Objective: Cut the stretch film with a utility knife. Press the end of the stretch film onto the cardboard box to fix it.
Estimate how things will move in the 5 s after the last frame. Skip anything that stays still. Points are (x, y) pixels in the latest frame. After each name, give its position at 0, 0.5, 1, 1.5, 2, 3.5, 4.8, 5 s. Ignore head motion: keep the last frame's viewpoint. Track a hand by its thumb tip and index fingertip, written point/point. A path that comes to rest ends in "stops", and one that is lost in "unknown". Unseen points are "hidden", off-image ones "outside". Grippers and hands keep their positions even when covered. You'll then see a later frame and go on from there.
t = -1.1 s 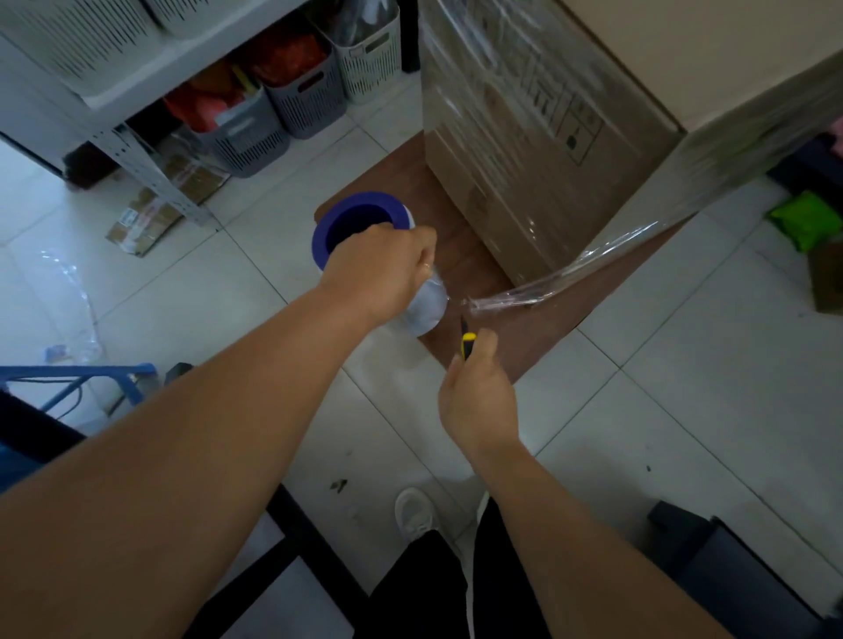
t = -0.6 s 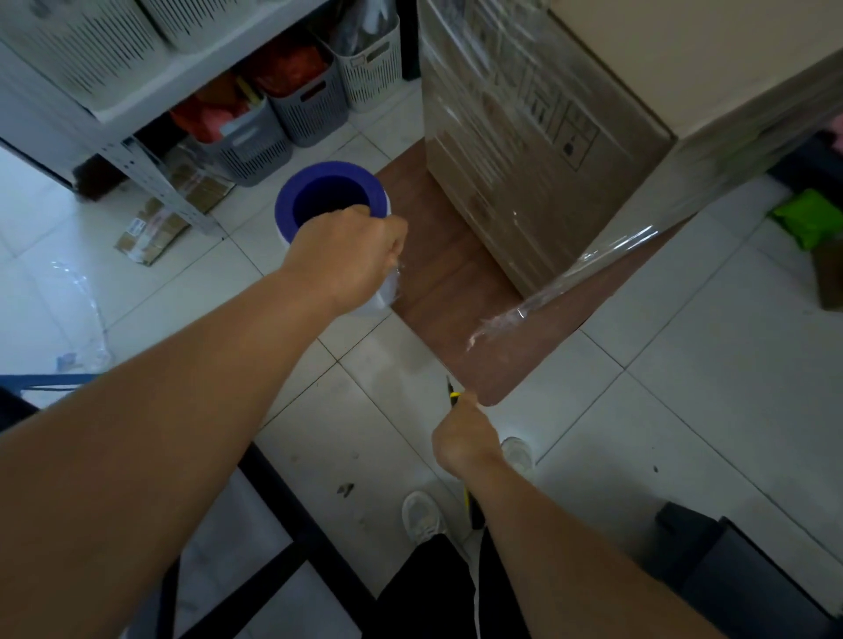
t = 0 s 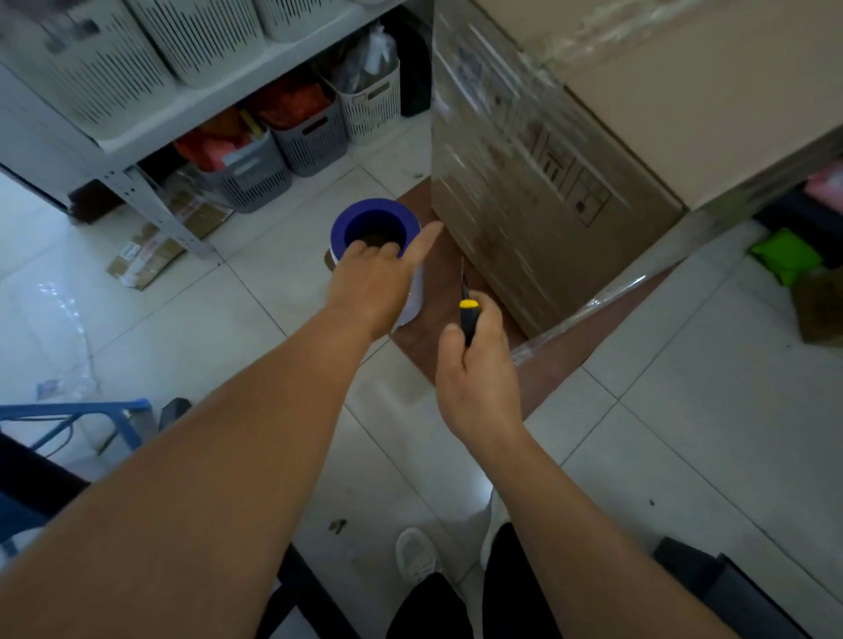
yellow and black utility knife: (470, 324) (462, 217) (663, 74) (655, 94) stops
loose end of clear stretch film: (540, 343) (540, 343) (540, 343) (540, 343) (558, 339) (509, 311) (507, 296) (496, 281)
left hand: (396, 278)/(428, 207) (432, 251)/(406, 191) (486, 219)/(437, 172) (521, 309)/(492, 264) (584, 356)/(521, 318) (516, 283)/(502, 289) (493, 270)/(508, 277) (473, 254)/(478, 262)
right hand: (450, 321)/(461, 286) (445, 212)/(478, 155) (610, 66)/(621, 37) (606, 184)/(589, 154) (565, 365)/(557, 351) (501, 310)/(495, 303) (465, 286)/(472, 284) (474, 314)/(485, 297)

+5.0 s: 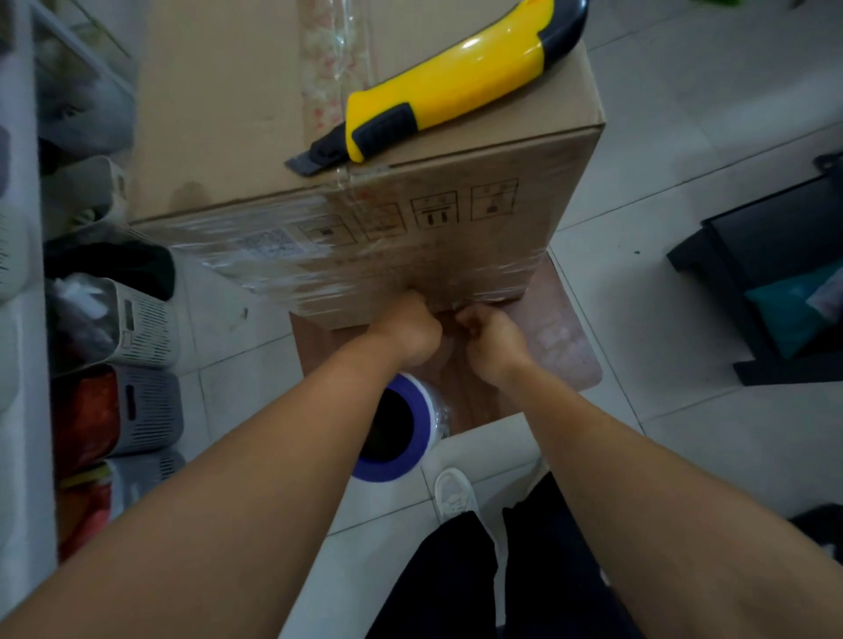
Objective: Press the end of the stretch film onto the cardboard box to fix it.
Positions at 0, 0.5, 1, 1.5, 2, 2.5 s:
loose end of clear stretch film: (454, 307) (439, 309) (429, 307) (419, 304) (422, 303) (419, 294)
left hand: (425, 320)/(429, 316) (390, 320)/(397, 319) (380, 312)/(395, 295) (382, 307)/(388, 277) (382, 298)/(388, 276) (402, 289)/(399, 264)
right hand: (472, 342)/(455, 322) (465, 341)/(449, 314) (463, 339)/(453, 302) (448, 306)/(445, 287) (490, 282)/(455, 275) (500, 263)/(453, 284)

